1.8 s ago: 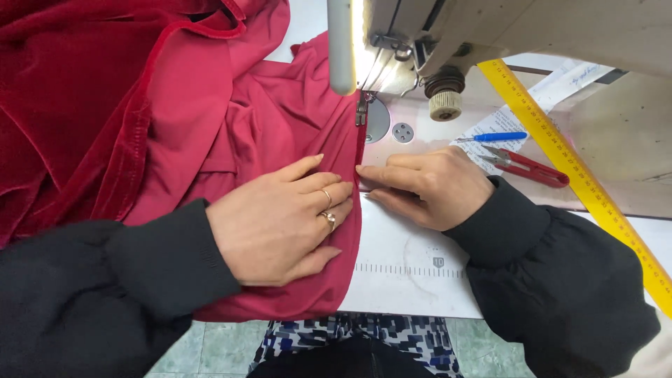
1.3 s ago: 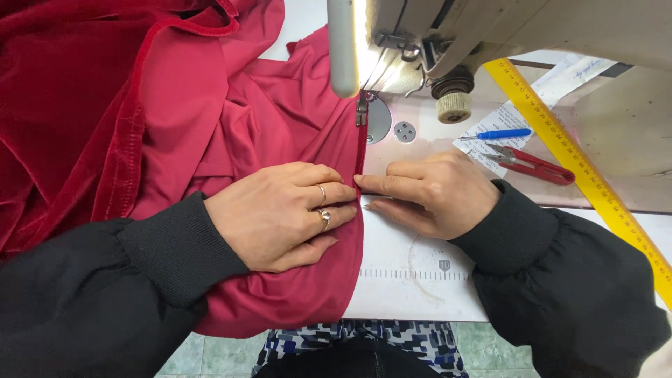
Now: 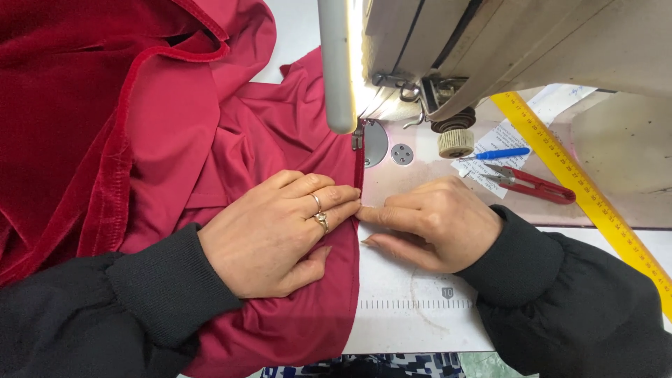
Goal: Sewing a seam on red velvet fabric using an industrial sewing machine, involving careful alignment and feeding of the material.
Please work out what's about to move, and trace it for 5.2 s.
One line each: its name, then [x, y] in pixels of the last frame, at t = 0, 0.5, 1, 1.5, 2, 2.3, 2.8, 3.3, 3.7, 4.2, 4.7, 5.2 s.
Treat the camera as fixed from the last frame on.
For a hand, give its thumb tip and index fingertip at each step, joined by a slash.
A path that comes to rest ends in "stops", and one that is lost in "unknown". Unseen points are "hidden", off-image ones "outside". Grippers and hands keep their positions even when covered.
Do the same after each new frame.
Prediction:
left hand: [327, 257]/[360, 207] [321, 250]/[359, 206] [320, 250]/[360, 207] [321, 249]/[360, 205] [326, 239]/[361, 190] [328, 234]/[361, 184] [335, 222]/[355, 194] [328, 245]/[349, 225] [323, 248]/[347, 225] [325, 248]/[351, 224] [320, 226]/[348, 207] [330, 257]/[357, 211]
right hand: [369, 239]/[360, 215] [386, 187]/[380, 190] [372, 189]/[355, 175] [370, 191]/[353, 176] [368, 186]/[356, 166] [371, 182]/[360, 162] [371, 206]/[355, 185] [373, 217]/[356, 200] [371, 219]/[360, 203] [372, 200]/[356, 183] [370, 197]/[356, 168] [374, 202]/[359, 175]

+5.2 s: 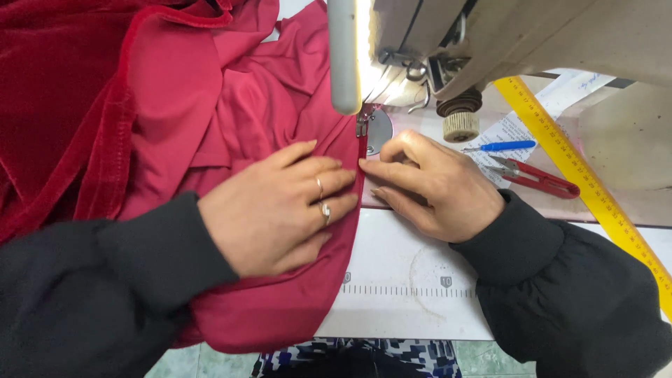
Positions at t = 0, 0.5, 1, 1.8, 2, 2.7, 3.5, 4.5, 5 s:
red velvet fabric: [204, 134] [209, 139] [210, 137] [209, 135] [210, 133] [210, 130] [211, 125] [207, 118] [209, 134]
left hand: [331, 239]/[359, 196] [327, 244]/[353, 218] [325, 238]/[348, 218] [323, 242]/[363, 184] [324, 244]/[362, 184] [323, 244]/[364, 185] [326, 221]/[363, 167] [333, 187]/[364, 149] [340, 233]/[352, 211]
right hand: [377, 187]/[362, 159] [374, 203]/[359, 186] [373, 202]/[360, 187] [371, 204]/[361, 189] [374, 203]/[364, 192] [373, 186]/[358, 166] [374, 183]/[364, 155] [378, 184]/[367, 165] [374, 202]/[361, 187]

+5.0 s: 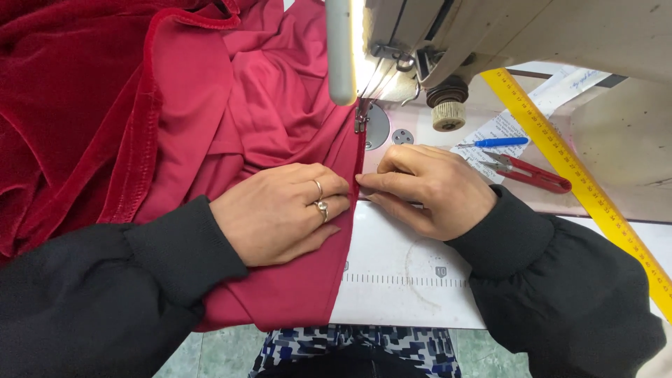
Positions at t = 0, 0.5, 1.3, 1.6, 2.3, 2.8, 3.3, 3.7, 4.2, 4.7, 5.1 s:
red velvet fabric: [213, 128] [218, 125] [218, 124] [218, 124] [219, 121] [214, 117] [212, 116] [215, 114] [215, 113] [215, 111] [214, 121]
left hand: [337, 225]/[349, 204] [338, 226]/[359, 195] [336, 225]/[358, 196] [334, 228]/[359, 196] [328, 229]/[359, 197] [324, 217]/[355, 186] [328, 200]/[354, 178] [333, 204]/[355, 191] [328, 205]/[353, 192] [329, 193]/[354, 181] [327, 236]/[354, 188]
right hand: [370, 195]/[358, 180] [368, 192]/[357, 178] [369, 193]/[360, 181] [369, 194]/[360, 182] [370, 179]/[359, 161] [368, 178]/[356, 154] [373, 178]/[359, 159] [368, 188]/[354, 173] [365, 187]/[352, 171] [366, 181]/[356, 162] [370, 181]/[355, 156]

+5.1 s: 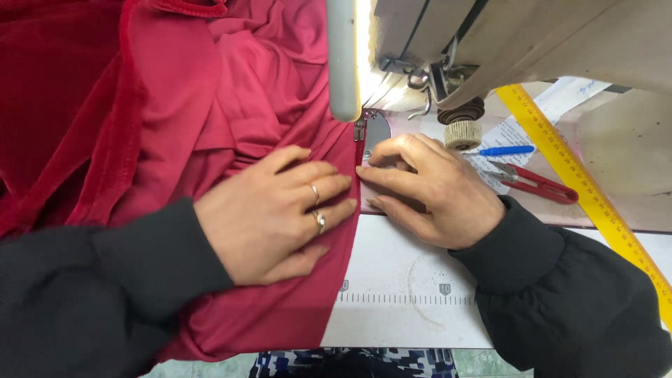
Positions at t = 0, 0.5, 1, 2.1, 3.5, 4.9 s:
left hand: [327, 254]/[355, 202] [340, 240]/[354, 208] [339, 237]/[354, 212] [338, 237]/[352, 210] [334, 245]/[360, 192] [324, 258]/[349, 215]
right hand: [373, 195]/[357, 168] [377, 204]/[359, 187] [373, 206]/[356, 190] [371, 187]/[357, 177] [377, 187]/[362, 163] [376, 205]/[360, 191]

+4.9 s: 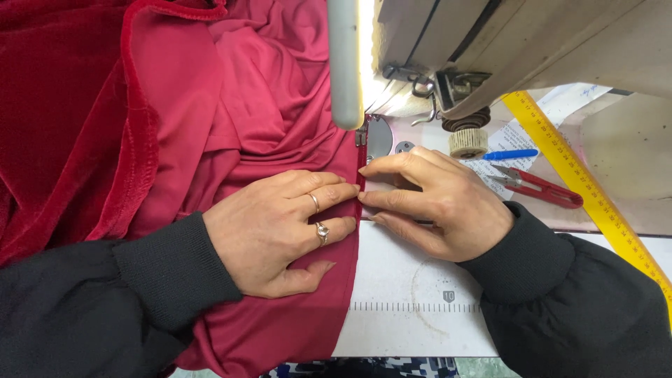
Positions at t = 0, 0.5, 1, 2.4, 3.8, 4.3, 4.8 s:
left hand: [324, 268]/[350, 223] [327, 246]/[348, 208] [337, 260]/[360, 216] [323, 246]/[350, 222] [322, 246]/[351, 215] [321, 240]/[349, 209] [325, 239]/[358, 188]
right hand: [377, 214]/[361, 199] [374, 207]/[360, 185] [377, 199]/[361, 176] [373, 210]/[358, 190] [371, 207]/[359, 186] [373, 203]/[357, 182] [373, 193]/[361, 160]

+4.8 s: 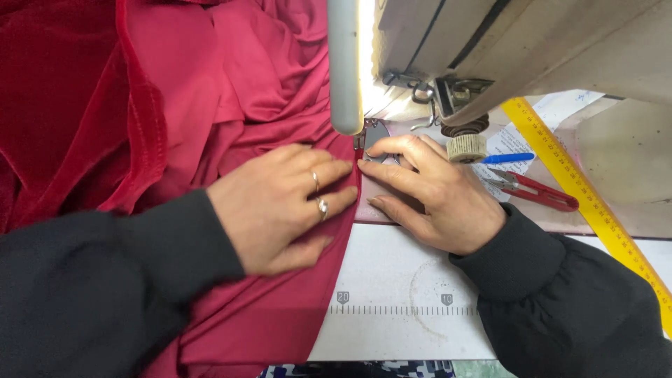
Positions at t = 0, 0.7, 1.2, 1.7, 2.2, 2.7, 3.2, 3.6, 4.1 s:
red velvet fabric: [211, 130] [212, 141] [213, 137] [214, 131] [213, 143] stops
left hand: [324, 242]/[357, 191] [335, 260]/[350, 223] [329, 258]/[350, 222] [333, 228]/[350, 196] [329, 285]/[354, 228] [326, 274]/[349, 230] [328, 272]/[362, 223] stops
right hand: [373, 196]/[360, 163] [376, 209]/[359, 192] [373, 208]/[359, 194] [373, 197]/[361, 173] [375, 209]/[359, 189] [374, 213]/[360, 195] stops

